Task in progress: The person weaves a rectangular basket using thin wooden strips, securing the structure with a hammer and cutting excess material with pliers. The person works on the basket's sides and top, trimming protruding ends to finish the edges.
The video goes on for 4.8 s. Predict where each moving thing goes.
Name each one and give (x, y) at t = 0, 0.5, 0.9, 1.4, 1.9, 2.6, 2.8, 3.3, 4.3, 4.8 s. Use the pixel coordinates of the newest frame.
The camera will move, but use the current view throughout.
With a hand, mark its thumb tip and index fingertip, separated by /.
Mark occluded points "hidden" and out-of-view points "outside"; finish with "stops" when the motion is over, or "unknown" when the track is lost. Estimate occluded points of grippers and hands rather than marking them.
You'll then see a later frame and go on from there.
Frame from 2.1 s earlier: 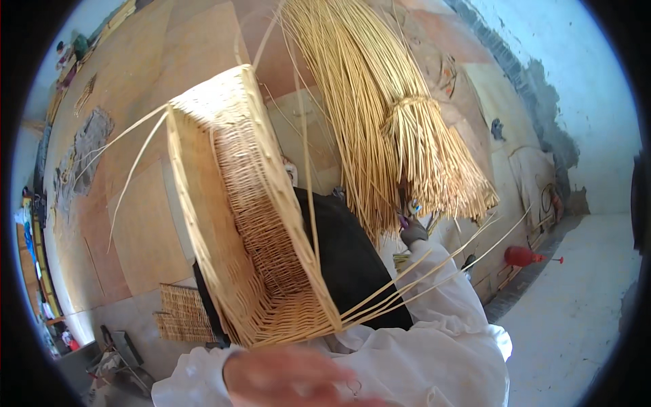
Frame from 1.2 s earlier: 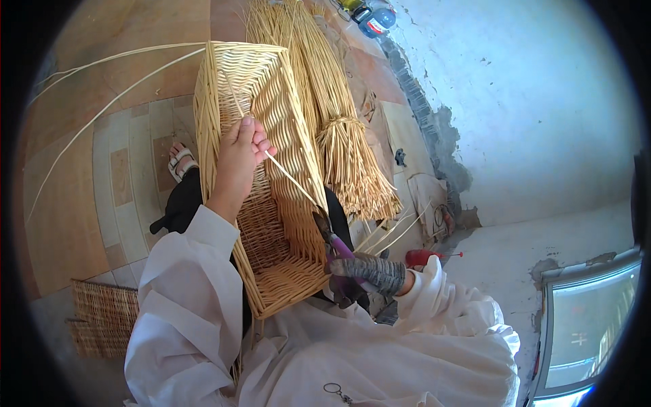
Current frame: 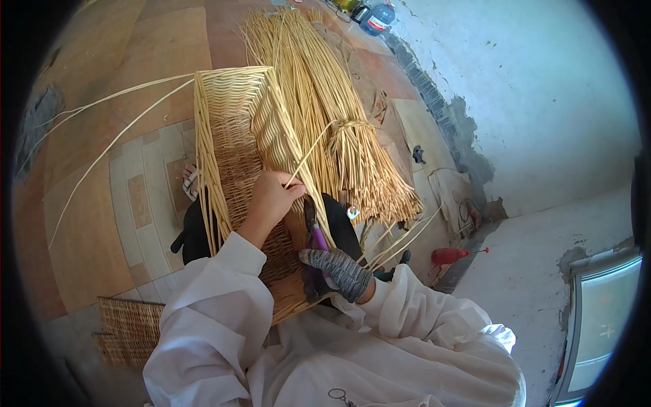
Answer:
rectangular wicker basket: (247, 183) (247, 183) (247, 183) (247, 183) (257, 186) hidden (304, 201) (260, 203) (267, 207) (274, 205)
purple-handled cutting pliers: (315, 232) (309, 218) (298, 204) (293, 201) (312, 246) (448, 152) (382, 237) (339, 244) (395, 238) (405, 235)
thin wicker strip: (308, 155) (278, 130) (291, 130) (288, 128) (276, 87) outside (221, 319) (187, 295) (257, 228) (261, 210)
left hand: (302, 186)/(298, 188) (282, 162)/(282, 161) (288, 164)/(285, 161) (280, 159)/(278, 157) (282, 117)/(260, 118) unknown
right hand: (301, 255)/(303, 261) (298, 240)/(297, 246) (279, 224)/(288, 241) (277, 219)/(282, 226) (307, 272)/(314, 249) (468, 139)/(479, 128) (393, 218)/(392, 211) (349, 230)/(344, 219) (398, 249)/(410, 236) (413, 247)/(422, 234)

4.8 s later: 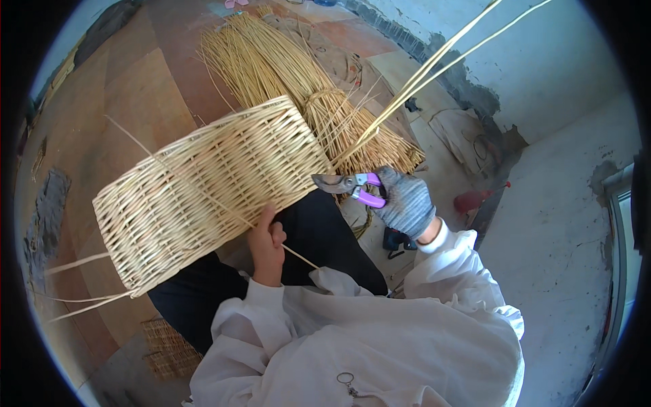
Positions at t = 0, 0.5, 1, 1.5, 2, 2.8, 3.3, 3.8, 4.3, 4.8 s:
rectangular wicker basket: (214, 193) (209, 192) (219, 194) (219, 194) (226, 185) (172, 166) (162, 157) (115, 145) hidden (175, 232)
purple-handled cutting pliers: (356, 186) (332, 212) (355, 208) (335, 201) (330, 199) (348, 180) (332, 181) (334, 52) (197, 171) (292, 274)
thin wicker strip: (214, 200) (207, 170) (212, 196) (220, 150) (163, 193) (128, 137) (111, 138) hidden hidden (138, 156)
long thicker wicker strip: hidden hidden hidden (197, 109) (203, 122) (135, 124) (115, 125) hidden hidden (168, 134)
left hand: (275, 207)/(268, 203) (277, 214)/(272, 211) (267, 231)/(275, 229) (256, 162)/(269, 163) (256, 222)/(259, 224) (167, 123)/(170, 136) (147, 115)/(152, 126) (66, 68)/(72, 96) unknown
right hand: (370, 197)/(377, 180) (343, 204)/(340, 194) (362, 220)/(367, 211) (356, 217)/(364, 198) (353, 203)/(357, 191) (350, 199)/(356, 180) (335, 196)/(341, 180) (315, 93)/(308, 72) (165, 324)/(112, 252) (269, 302)/(263, 289)

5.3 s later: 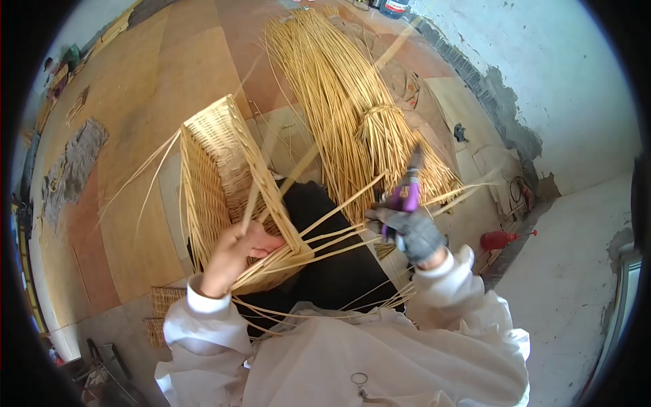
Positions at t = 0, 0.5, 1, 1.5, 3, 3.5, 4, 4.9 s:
rectangular wicker basket: (236, 193) (247, 196) (249, 194) (245, 186) (252, 160) (248, 171) (252, 183) (250, 183)
purple-handled cutting pliers: (409, 185) (399, 212) (317, 200) (297, 217) (367, 150) stops
wooden-handled knife: (379, 187) (379, 187) (379, 187) (379, 187) hidden (386, 138) (242, 199) (254, 186)
thin wicker strip: (256, 183) (326, 155) (268, 200) (201, 157) (222, 109) stops
long thicker wicker strip: (310, 158) (356, 160) (297, 188) (207, 132) (245, 90) stops
left hand: (255, 224)/(269, 236) (288, 249)/(293, 261) (294, 265)/(299, 271) (261, 227)/(265, 226) (279, 187)/(273, 174) (282, 175)/(279, 163) (227, 175)/(245, 177) (244, 229)/(239, 200)
right hand: (379, 212)/(377, 206) (372, 216)/(374, 214) (299, 212)/(304, 206) (293, 225)/(294, 206) (383, 187)/(388, 187) (375, 155)/(386, 150) (293, 181)/(292, 158) (303, 174)/(288, 177)

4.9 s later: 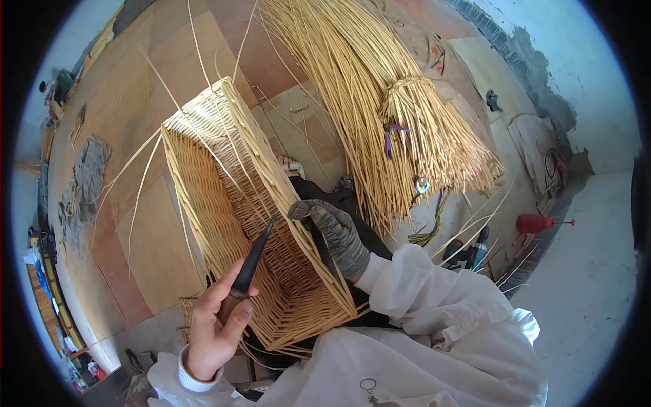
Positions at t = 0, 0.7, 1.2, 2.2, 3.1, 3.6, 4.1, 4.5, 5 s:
rectangular wicker basket: (252, 219) (262, 209) (267, 210) (271, 192) (271, 186) (259, 186) (251, 191) (252, 207) (243, 204)
wooden-handled knife: (247, 270) (242, 245) (231, 255) (233, 242) (245, 243) (264, 232) (266, 227) (216, 273) (256, 198)
left hand: (251, 305)/(238, 263) (224, 280)/(243, 238) (213, 291)/(245, 232) (245, 267)/(248, 215) (250, 253)/(269, 223) (259, 255)/(258, 234) (243, 261)/(247, 236) (231, 307)/(228, 295) (286, 212)/(278, 199)
right hand: (317, 212)/(297, 212) (321, 208)/(305, 205) (317, 209)/(300, 208) (316, 215)/(302, 209) (314, 211)/(302, 206) (283, 216)/(289, 178) (268, 232)/(283, 188) (308, 213)/(305, 188) (295, 236)/(297, 209)

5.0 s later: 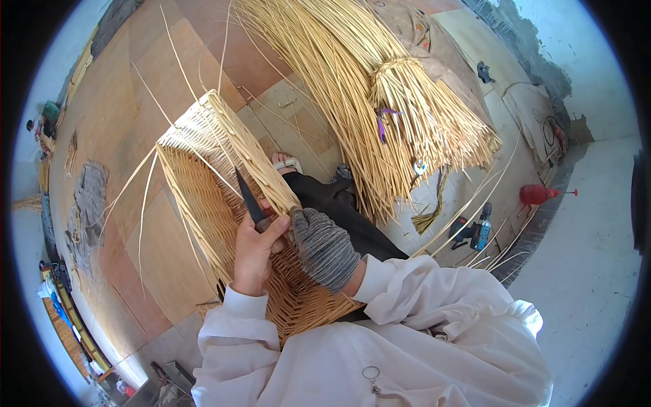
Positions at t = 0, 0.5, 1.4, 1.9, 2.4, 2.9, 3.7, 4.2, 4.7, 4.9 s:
rectangular wicker basket: (242, 214) (248, 220) (243, 222) (231, 200) (229, 189) (232, 191) (234, 191) (229, 188) (243, 222) (252, 229)
wooden-handled knife: (254, 206) (256, 207) (388, 199) (382, 212) (340, 234) (341, 237) (341, 237) (330, 233) (436, 178) (428, 227)
left hand: (285, 216)/(275, 203) (290, 219)/(280, 211) (313, 232)/(279, 211) (315, 234)/(285, 214) (316, 247)/(283, 216) (316, 245)/(285, 217) (313, 246)/(287, 221) (297, 241)/(282, 223) (282, 241)/(281, 221) (334, 240)/(320, 238)
right hand: (296, 238)/(295, 211) (327, 247)/(327, 225) (399, 238)/(402, 217) (357, 234)/(353, 233) (338, 223)/(336, 239) (340, 216)/(339, 239) (342, 203)/(339, 235) (338, 183)/(336, 222) (414, 189)/(421, 216) (416, 251)/(414, 258)

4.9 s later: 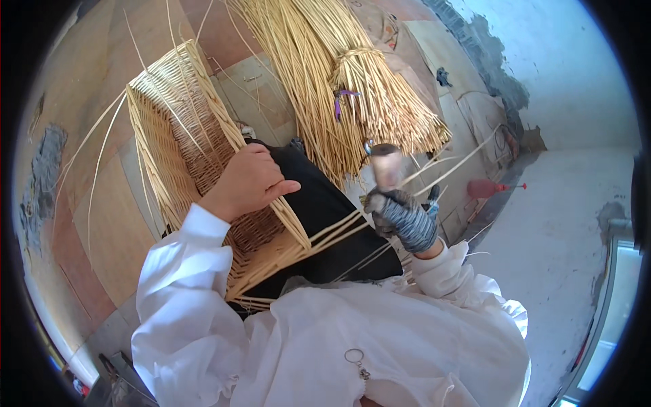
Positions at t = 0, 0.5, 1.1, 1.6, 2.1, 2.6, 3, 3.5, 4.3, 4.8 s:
rectangular wicker basket: (209, 168) (181, 173) (171, 194) (178, 180) (212, 187) (210, 183) (210, 183) (211, 182) (197, 179) (204, 178)
wooden-handled knife: (387, 175) (346, 221) (412, 226) (381, 195) (374, 196) (371, 192) (373, 202) (373, 195) (353, 192) (354, 191)
left hand: (290, 186)/(276, 185) (303, 217)/(285, 219) (288, 262)/(259, 239) (298, 269)/(276, 259) (291, 275)/(271, 261) (292, 275)/(267, 264) (293, 275)/(269, 266) (294, 266)/(271, 259) (271, 209)/(246, 189) (257, 205)/(236, 175)
right hand: (374, 198)/(372, 208) (358, 246)/(356, 244) (377, 234)/(366, 215) (388, 199)/(356, 213) (361, 201)/(352, 236) (361, 197)/(348, 236) (363, 210)/(345, 243) (362, 198)/(340, 238) (332, 199)/(325, 236) (329, 194)/(330, 229)

